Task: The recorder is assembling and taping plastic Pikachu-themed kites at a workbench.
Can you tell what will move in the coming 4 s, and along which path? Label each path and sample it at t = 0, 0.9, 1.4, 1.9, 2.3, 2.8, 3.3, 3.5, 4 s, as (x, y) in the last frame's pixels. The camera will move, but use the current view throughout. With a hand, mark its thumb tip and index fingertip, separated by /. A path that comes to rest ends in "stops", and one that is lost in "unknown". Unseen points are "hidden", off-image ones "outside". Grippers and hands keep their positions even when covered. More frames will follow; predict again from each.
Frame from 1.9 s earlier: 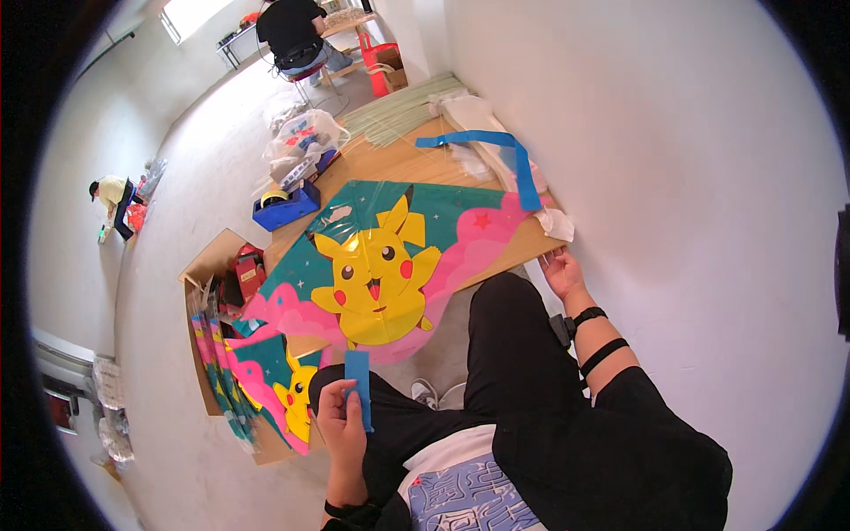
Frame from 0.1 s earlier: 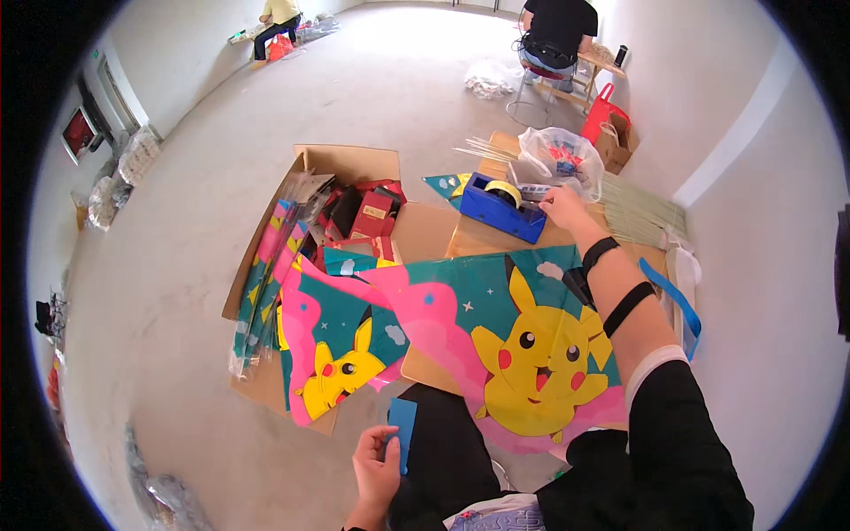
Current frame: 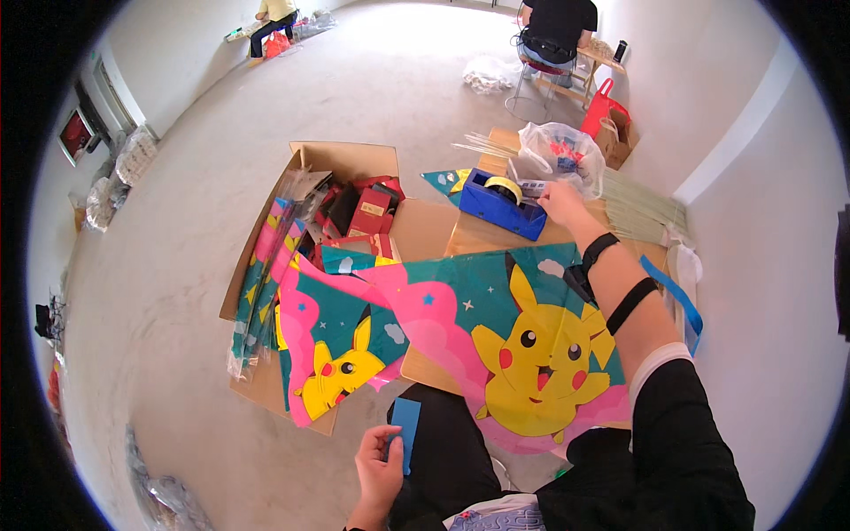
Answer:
long blue ribbon: (405, 425) (404, 424) (405, 422) (408, 423) (414, 426) (469, 484) outside outside outside
piece of clear tape: hidden (551, 206) (552, 207) (558, 218) (588, 270) (552, 489) outside outside outside
left hand: (398, 442)/(395, 431) (397, 440)/(395, 429) (399, 437)/(396, 426) (401, 438)/(396, 425) (402, 437)/(386, 403) (447, 500)/(466, 504) outside outside outside
right hand: (540, 202)/(543, 198) (558, 208)/(562, 208) (555, 208)/(560, 213) (555, 216)/(559, 217) (611, 273)/(597, 250) (568, 498)/(585, 448) outside/(563, 519) outside/(575, 522) outside

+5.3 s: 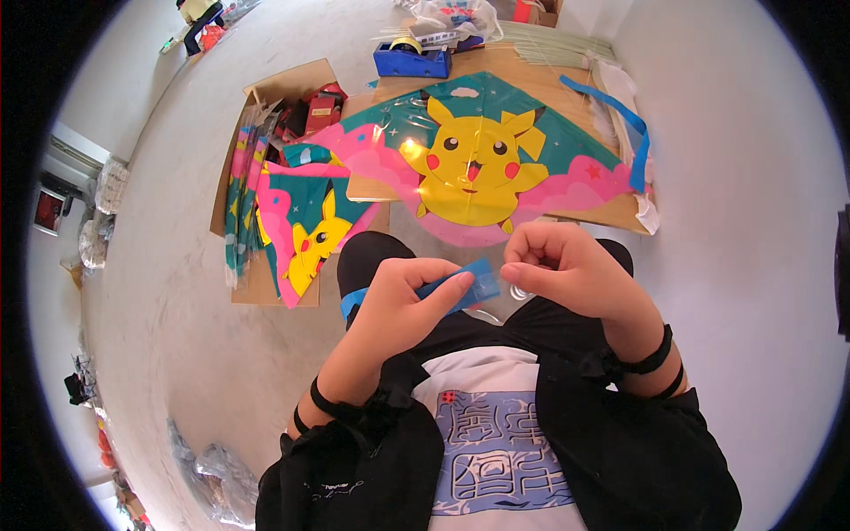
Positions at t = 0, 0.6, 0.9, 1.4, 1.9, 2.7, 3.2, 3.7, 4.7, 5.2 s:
long blue ribbon: (465, 285) (463, 297) (463, 279) (514, 269) (589, 240) (679, 281) (680, 294) (656, 298) (565, 236) (523, 290)
piece of clear tape: (490, 281) (481, 273) (476, 251) hidden hidden hidden hidden hidden hidden hidden
left hand: (468, 281)/(471, 293) (473, 292)/(469, 285) (458, 265)/(463, 260) (513, 264)/(519, 260) (476, 312)/(481, 304) (532, 279)/(535, 267) (556, 251)/(577, 248) (498, 299)/(519, 278) (469, 257)/(477, 236) (455, 277)/(473, 250)
right hand: (505, 274)/(517, 280) (490, 282)/(510, 272) (525, 236)/(497, 228) (532, 252)/(530, 245) (703, 198)/(704, 193) unknown

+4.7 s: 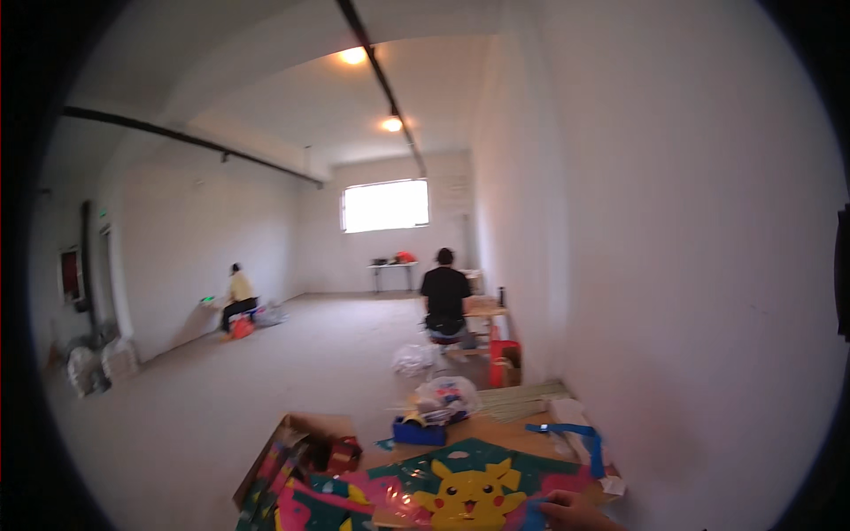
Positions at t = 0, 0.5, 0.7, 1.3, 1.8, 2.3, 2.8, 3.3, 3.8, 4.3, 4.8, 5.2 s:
long blue ribbon: (534, 512) outside outside outside outside outside outside stops
right hand: (539, 507)/(541, 510) (536, 524)/(536, 522) outside outside/(606, 526) outside outside outside stops

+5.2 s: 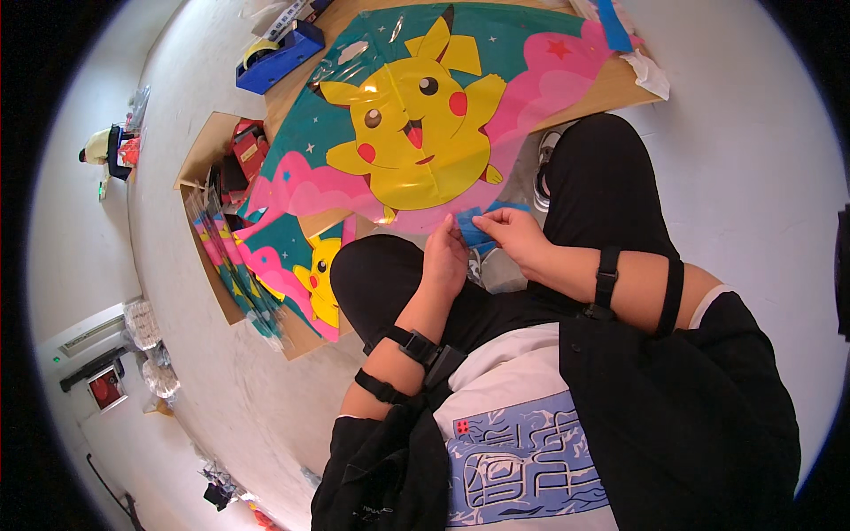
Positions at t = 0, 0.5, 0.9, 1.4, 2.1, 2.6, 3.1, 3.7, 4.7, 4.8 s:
left hand: (446, 215)/(463, 213) (449, 220)/(467, 214) (449, 220)/(467, 213) (462, 215)/(469, 212) (449, 205)/(453, 204) (423, 206)/(450, 202) (447, 212)/(460, 215) (453, 209)/(465, 211) (446, 210)/(458, 202) (440, 209)/(456, 201)
right hand: (475, 220)/(478, 223) (474, 218)/(478, 222) (475, 218)/(479, 222) (475, 217)/(479, 222) (477, 206)/(478, 211) (481, 198)/(480, 214) (476, 218)/(477, 220) (472, 207)/(477, 221) (479, 207)/(475, 207) (475, 219)/(472, 217)

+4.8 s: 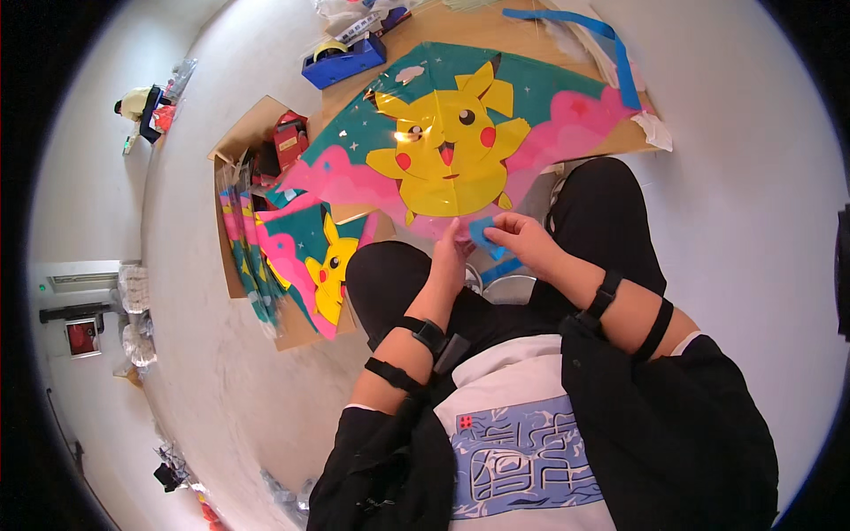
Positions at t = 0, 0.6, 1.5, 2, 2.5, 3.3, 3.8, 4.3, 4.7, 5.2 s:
long blue ribbon: (483, 238) (482, 247) (478, 256) (478, 250) (478, 249) (479, 248) (481, 251) (482, 249) (483, 252) (486, 259)
left hand: (458, 220)/(473, 218) (463, 229)/(478, 229) (463, 240)/(473, 240) (445, 228)/(466, 228) (454, 228)/(469, 228) (453, 229)/(471, 230) (469, 233)/(474, 229) (471, 232)/(470, 235) (474, 224)/(477, 223) (477, 221)/(478, 221)
right hand: (489, 229)/(487, 228) (485, 240)/(485, 240) (481, 248)/(482, 249) (480, 241)/(480, 244) (480, 238)/(483, 244) (479, 239)/(484, 244) (479, 237)/(483, 243) (484, 230)/(489, 230) (484, 230)/(488, 234) (482, 239)/(487, 241)

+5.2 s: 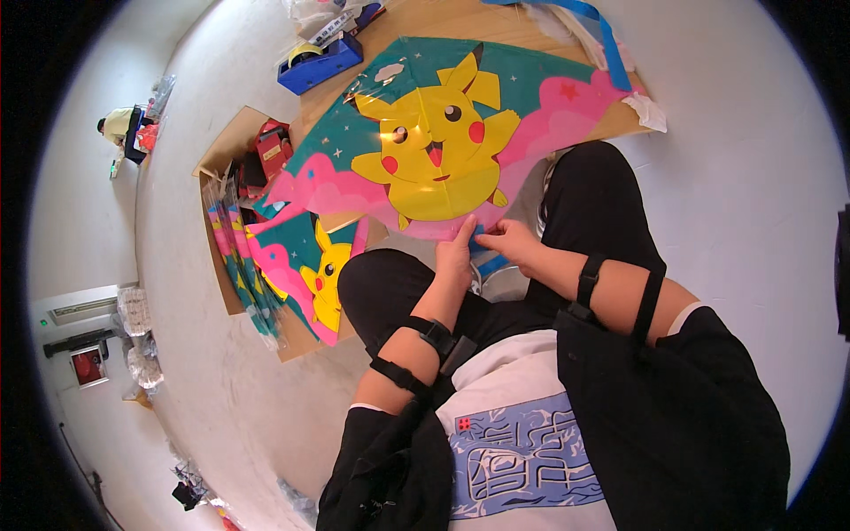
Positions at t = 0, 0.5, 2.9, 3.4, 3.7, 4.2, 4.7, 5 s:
long blue ribbon: (483, 255) (478, 243) (494, 241) stops
long blue ribbon: (596, 16) (596, 16) (596, 16) (596, 16) (596, 16) (596, 16) outside outside
left hand: (471, 218)/(472, 217) (434, 216)/(455, 213) unknown
right hand: (477, 236)/(482, 236) (479, 229)/(482, 230) (639, 169)/(631, 180) (638, 167)/(629, 179) (635, 163)/(626, 174) (617, 91)/(621, 81) (617, 78)/(617, 72) (616, 65)/(616, 58)

